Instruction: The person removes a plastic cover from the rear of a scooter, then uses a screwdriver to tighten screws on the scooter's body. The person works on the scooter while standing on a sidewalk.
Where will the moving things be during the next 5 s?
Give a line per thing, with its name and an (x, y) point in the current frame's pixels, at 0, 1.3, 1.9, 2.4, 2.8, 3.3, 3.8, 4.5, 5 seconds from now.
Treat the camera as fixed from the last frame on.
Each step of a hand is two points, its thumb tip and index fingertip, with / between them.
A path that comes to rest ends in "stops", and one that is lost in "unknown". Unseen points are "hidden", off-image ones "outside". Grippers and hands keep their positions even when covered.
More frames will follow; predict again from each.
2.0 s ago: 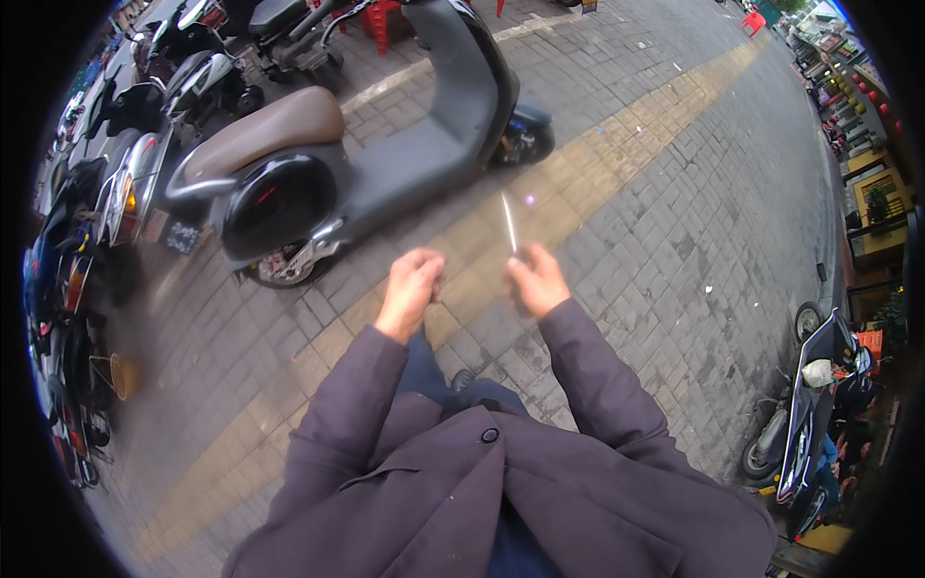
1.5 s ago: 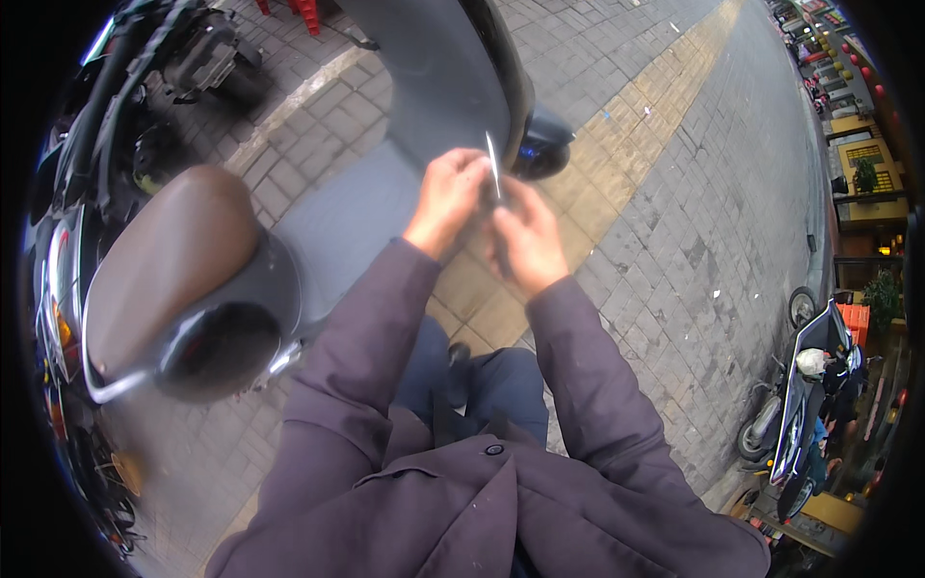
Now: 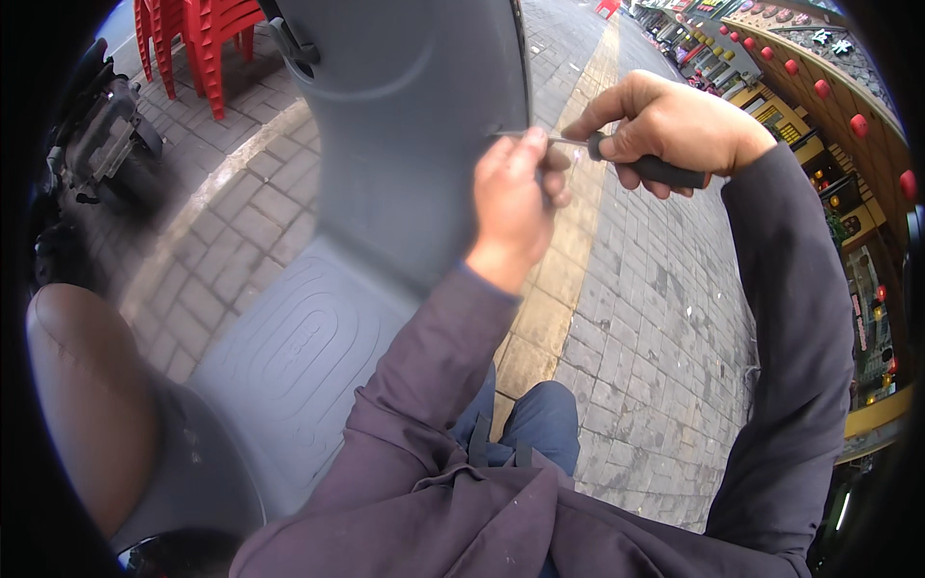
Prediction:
black-handled screwdriver: (600, 147) (583, 170) (520, 191) (511, 189) (521, 201) (529, 207) (555, 192) (561, 195) (580, 179)
left hand: (531, 130)/(548, 143) (519, 135)/(530, 144) (498, 145)/(496, 144) (501, 153)/(492, 146) (504, 151)/(502, 155) (508, 141)/(509, 149) (512, 131)/(517, 144) (517, 162)/(482, 130) (516, 122)/(531, 122)
right hand: (615, 152)/(582, 140) (609, 183)/(576, 161) (532, 239)/(526, 192) (516, 234)/(515, 188) (530, 237)/(524, 191) (533, 239)/(529, 197) (565, 213)/(542, 186) (571, 200)/(544, 172) (582, 191)/(551, 160)

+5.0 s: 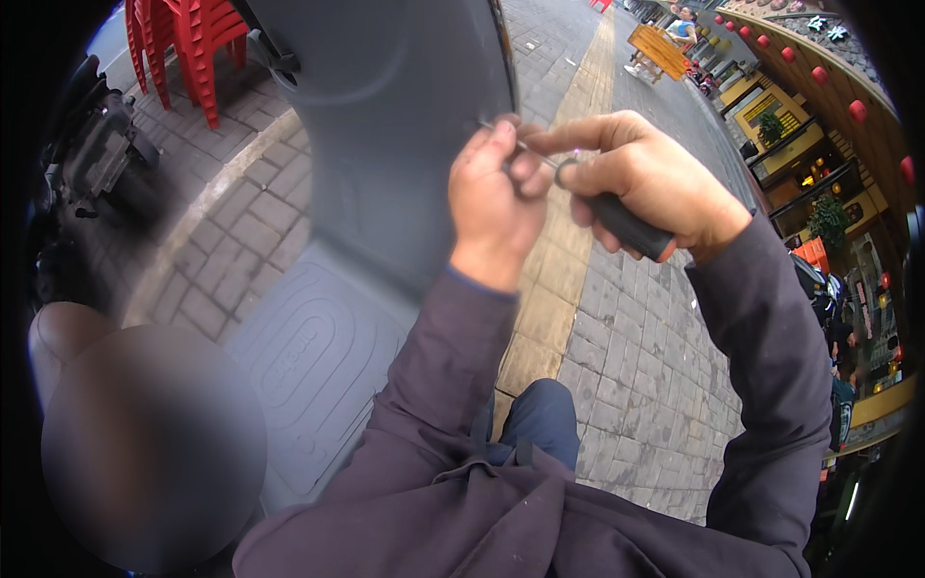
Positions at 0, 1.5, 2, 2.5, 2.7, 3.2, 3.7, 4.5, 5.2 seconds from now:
black-handled screwdriver: (568, 176) (580, 146) (584, 150) (578, 158) (580, 151) (576, 144) (569, 153) stops
left hand: (500, 121)/(516, 119) (488, 150)/(461, 131) (480, 143)/(460, 131) (471, 138)/(456, 130) (463, 127)/(451, 128) (464, 134)/(451, 131) (465, 131)/(450, 127) (473, 117)/(464, 125) (459, 124)/(449, 126)
right hand: (568, 190)/(536, 158) (632, 173)/(601, 143) (628, 180)/(599, 148) (618, 194)/(595, 163) (620, 177)/(593, 147) (609, 170)/(583, 139) (599, 185)/(574, 151) stops

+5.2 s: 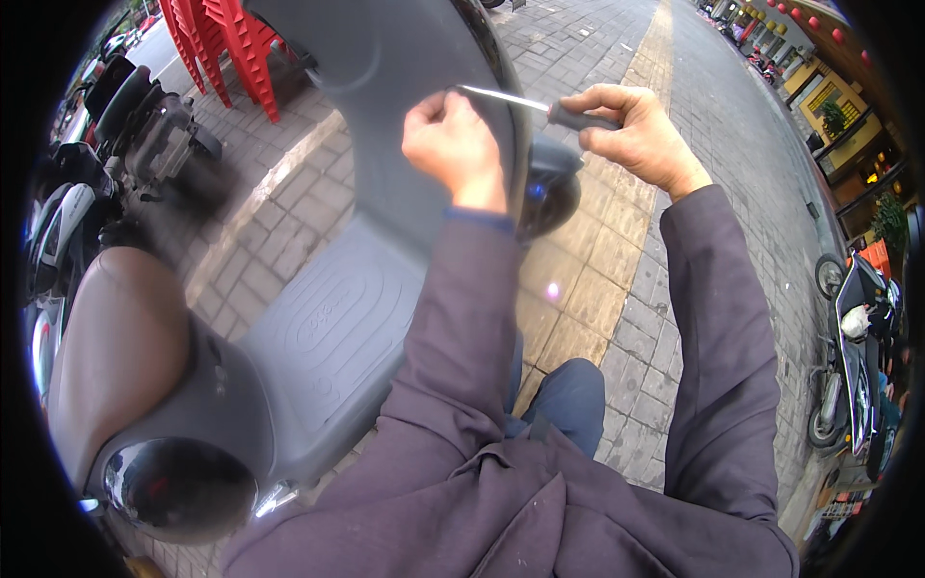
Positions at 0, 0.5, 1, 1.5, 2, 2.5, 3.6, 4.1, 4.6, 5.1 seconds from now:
black-handled screwdriver: (554, 111) (551, 117) (552, 120) (568, 126) (587, 180) (589, 210) (595, 246) (546, 150) (530, 162) (535, 154)
left hand: (454, 94)/(447, 97) (452, 96)/(444, 98) (450, 95)/(444, 98) (452, 92)/(443, 96) (451, 91)/(442, 96) (434, 92)/(427, 97) (420, 106)/(404, 98) (445, 96)/(438, 94) stops
right hand: (588, 139)/(562, 109) (584, 144)/(557, 111) (584, 147)/(560, 116) (598, 162)/(577, 127) (609, 215)/(598, 178) (608, 240)/(597, 204) (602, 277)/(596, 243) (565, 183)/(554, 149) (544, 189)/(532, 158) (551, 183)/(541, 150)

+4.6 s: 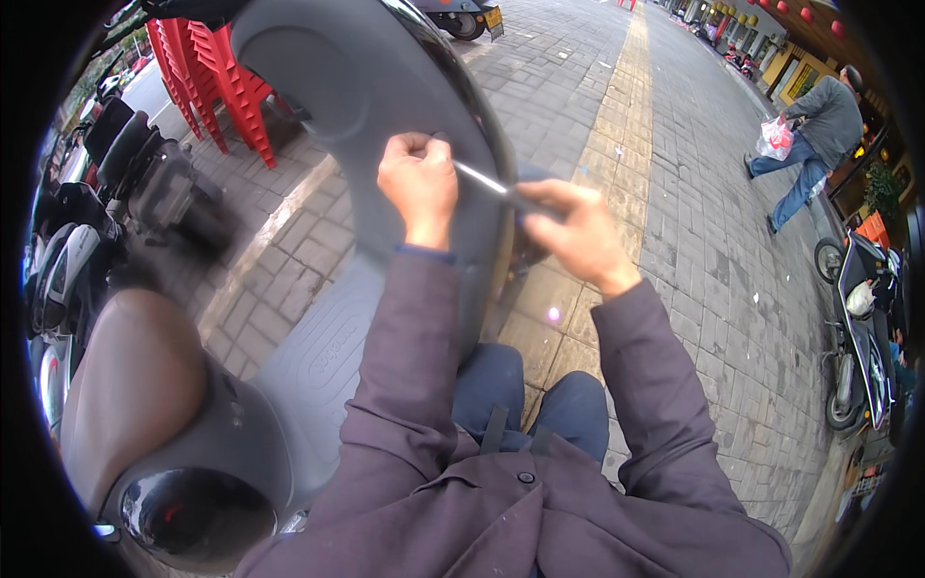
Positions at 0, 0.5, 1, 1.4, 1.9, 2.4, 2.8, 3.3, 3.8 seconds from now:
black-handled screwdriver: (512, 195) (516, 187) (513, 191) (557, 251) (571, 294) (566, 275) (544, 266) (529, 239) (528, 237)
small dark plastic screw cover: (436, 137) (436, 137) (433, 139) (442, 204) (469, 267) (472, 265) stops
left hand: (432, 142)/(429, 143) (431, 140)/(428, 142) (423, 146)/(422, 146) (430, 216)/(427, 219) (454, 274)/(453, 274) (460, 266)/(457, 268) (461, 264)/(456, 267) (461, 264)/(450, 277) (468, 261)/(457, 280)
right hand: (527, 219)/(514, 191) (533, 212)/(521, 183) (533, 219)/(523, 187) (575, 282)/(565, 251) (585, 319)/(579, 292) (563, 308)/(569, 270) (533, 303)/(532, 283) (501, 263)/(512, 244) (506, 245)/(516, 235)

